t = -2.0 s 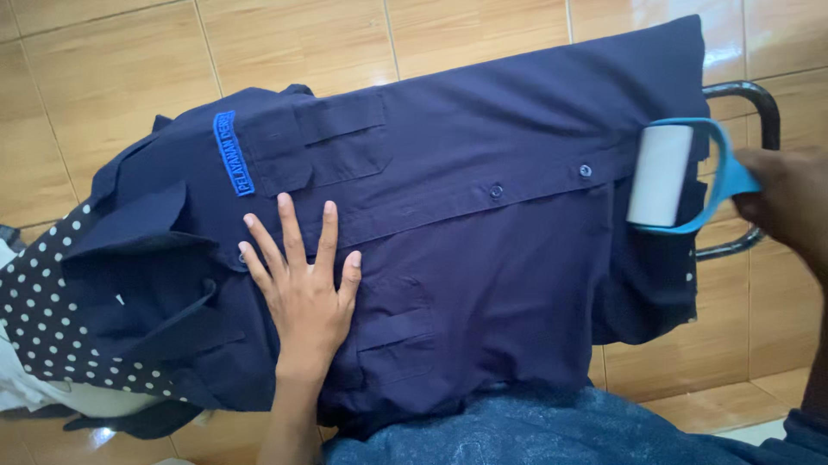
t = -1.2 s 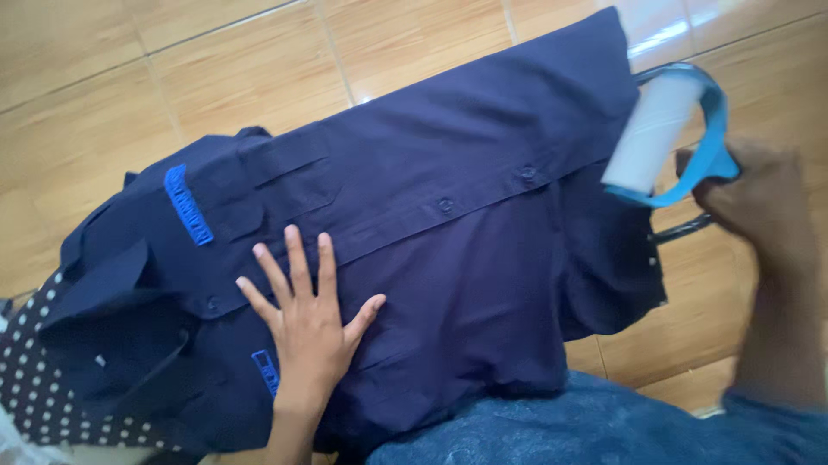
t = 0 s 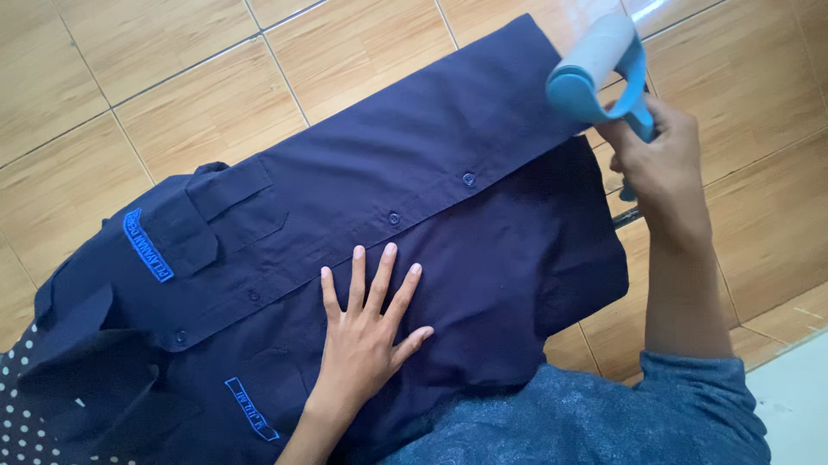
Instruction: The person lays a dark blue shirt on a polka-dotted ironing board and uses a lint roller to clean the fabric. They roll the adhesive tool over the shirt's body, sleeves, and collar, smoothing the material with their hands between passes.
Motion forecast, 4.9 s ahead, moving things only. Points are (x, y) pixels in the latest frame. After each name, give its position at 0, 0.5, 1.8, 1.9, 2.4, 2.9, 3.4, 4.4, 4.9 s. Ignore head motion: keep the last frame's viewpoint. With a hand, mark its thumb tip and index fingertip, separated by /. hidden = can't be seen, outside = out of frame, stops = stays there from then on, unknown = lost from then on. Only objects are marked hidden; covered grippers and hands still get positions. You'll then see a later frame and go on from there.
blue-handled lint roller: (605, 80) (582, 97) (411, 261) (460, 238) (441, 278) (601, 182) (510, 246) (479, 254) (567, 202)
left hand: (434, 332)/(417, 267) (428, 332)/(418, 269) (284, 394)/(212, 337) (283, 393)/(212, 337) (366, 358)/(291, 297) (371, 359)/(301, 292) (374, 357)/(303, 288) (361, 365)/(302, 296) (301, 362)/(263, 321)
right hand: (592, 113)/(600, 132) (589, 131)/(607, 122) (420, 255)/(443, 241) (472, 233)/(484, 214) (454, 259)/(486, 254) (622, 154)/(639, 174) (535, 216)/(553, 219) (493, 233)/(510, 235) (530, 211)/(546, 214)

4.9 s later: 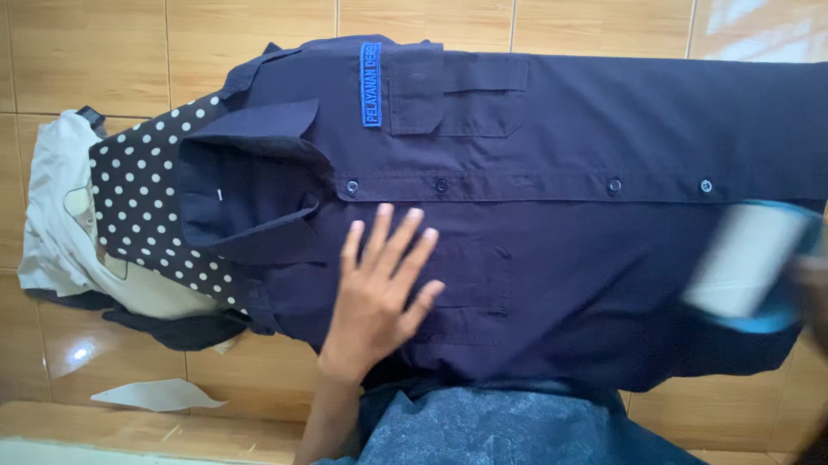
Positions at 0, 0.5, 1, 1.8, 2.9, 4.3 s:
blue-handled lint roller: (754, 267) (456, 276) (703, 263) (664, 251) (650, 259) (593, 280)
left hand: (439, 286)/(430, 231) (407, 306)/(369, 223) (407, 302)/(373, 224) (407, 295)/(382, 224) stops
right hand: (707, 258)/(714, 268) (474, 253)/(499, 258) (742, 245)/(734, 279) (699, 220)/(703, 247) (684, 233)/(685, 254) (631, 254)/(639, 268)

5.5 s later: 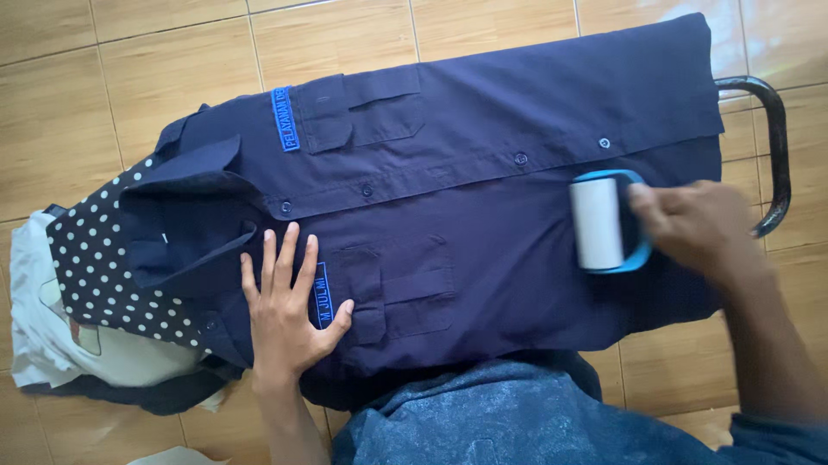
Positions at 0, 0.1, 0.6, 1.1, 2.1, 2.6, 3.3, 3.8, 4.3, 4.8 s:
blue-handled lint roller: (612, 222) (649, 217) (608, 235) (590, 233) (590, 238) (574, 251) (552, 198) (566, 202) (558, 188) (556, 179)
dark blue button-up shirt: (419, 222) (419, 222) (419, 222) (419, 222) (419, 222) (421, 227) (415, 191) (411, 172) (408, 166) (403, 157)
left hand: (351, 302)/(313, 239) (351, 301)/(313, 238) (351, 303)/(313, 239) (353, 309)/(315, 246) (353, 306)/(315, 243) (342, 304)/(302, 263) (335, 256)/(292, 205) (326, 260)/(279, 218) (314, 237)/(271, 189) (304, 223)/(264, 171)
right hand: (636, 189)/(645, 210) (681, 186)/(690, 218) (640, 213)/(648, 219) (608, 202)/(617, 214) (612, 205)/(619, 219) (602, 224)/(611, 254) (575, 173)/(580, 192) (591, 172)/(597, 203) (582, 161)/(590, 189) (581, 155)/(589, 185)

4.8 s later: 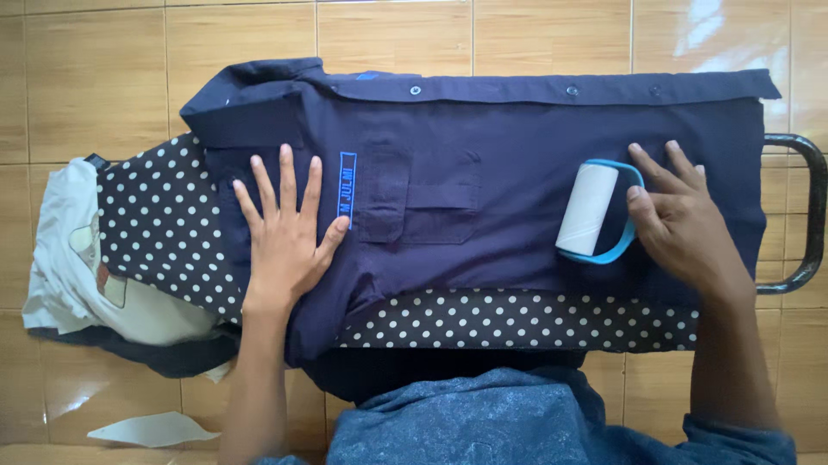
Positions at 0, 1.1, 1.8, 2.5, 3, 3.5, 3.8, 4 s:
blue-handled lint roller: (599, 212) (599, 251) (596, 271) (620, 266) (430, 227) (275, 233) (375, 198) (485, 180)
dark blue button-up shirt: (453, 168) (449, 171) (449, 173) (450, 177) (444, 187) stops
left hand: (346, 218)/(315, 160) (366, 318)/(351, 257) (367, 322)/(360, 309) (348, 327)/(343, 271) (310, 280)/(258, 236) (279, 281)/(222, 244) (304, 279)/(254, 239) (305, 278)/(258, 235)
right hand: (632, 193)/(631, 223) (629, 234)/(632, 259) (619, 250)/(639, 283) (647, 242)/(655, 270) (457, 216)/(479, 201) (278, 206)/(304, 199) (383, 169)/(404, 162) (501, 150)/(521, 150)

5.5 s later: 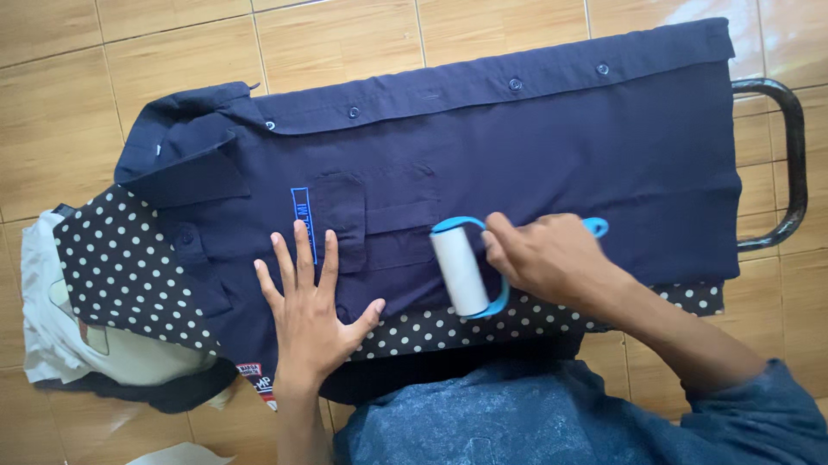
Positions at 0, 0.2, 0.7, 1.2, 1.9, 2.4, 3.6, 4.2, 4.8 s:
blue-handled lint roller: (472, 267) (497, 257) (649, 240) (565, 245) (510, 254) (633, 232) (725, 213) (632, 143) (541, 259)
left hand: (383, 302)/(328, 231) (380, 301)/(327, 231) (383, 304)/(336, 238) (421, 307)/(417, 254) (447, 294)/(425, 230) stops
right hand: (493, 239)/(507, 235) (516, 230)/(529, 224) (675, 204)/(683, 221) (591, 214)/(601, 219) (535, 224)/(552, 226) (667, 195)/(675, 221) (764, 166)/(765, 205) (676, 97)/(683, 132) (572, 219)/(584, 224)

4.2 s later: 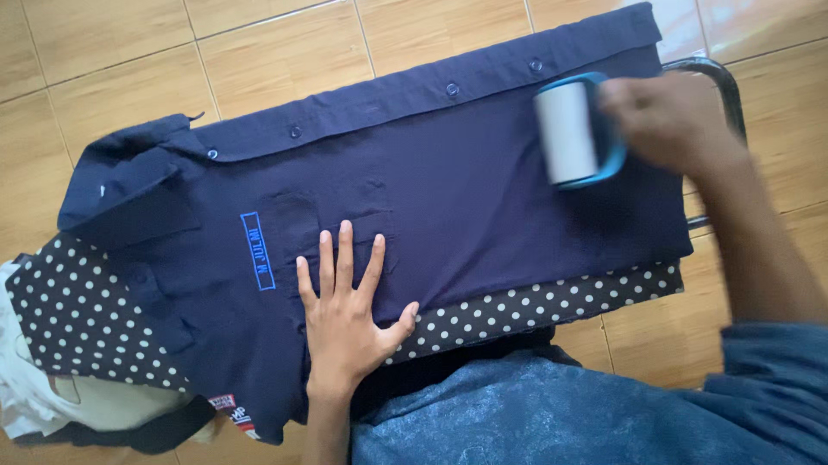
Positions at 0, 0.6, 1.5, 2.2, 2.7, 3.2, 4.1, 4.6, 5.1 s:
blue-handled lint roller: (580, 132) (504, 255) (508, 255) (671, 204) (491, 262) (670, 214) (328, 340) (364, 308) (374, 337)
dark blue button-up shirt: (367, 204) (367, 204) (367, 204) (367, 204) (367, 204) (367, 204) (360, 203) (353, 205) (344, 208)
left hand: (414, 305)/(379, 238) (412, 306)/(378, 236) (416, 309)/(381, 239) (416, 310)/(381, 239) (415, 310)/(376, 237) (396, 321)/(374, 268) (258, 367)/(212, 343) (207, 378)/(202, 350) (222, 351)/(195, 336)
right hand: (613, 83)/(626, 116) (528, 213)/(542, 216) (536, 214)/(548, 219) (708, 167)/(696, 198) (505, 220)/(525, 234) (695, 218)/(685, 235) (331, 366)/(320, 331) (329, 350)/(348, 336) (322, 377)/(343, 372)

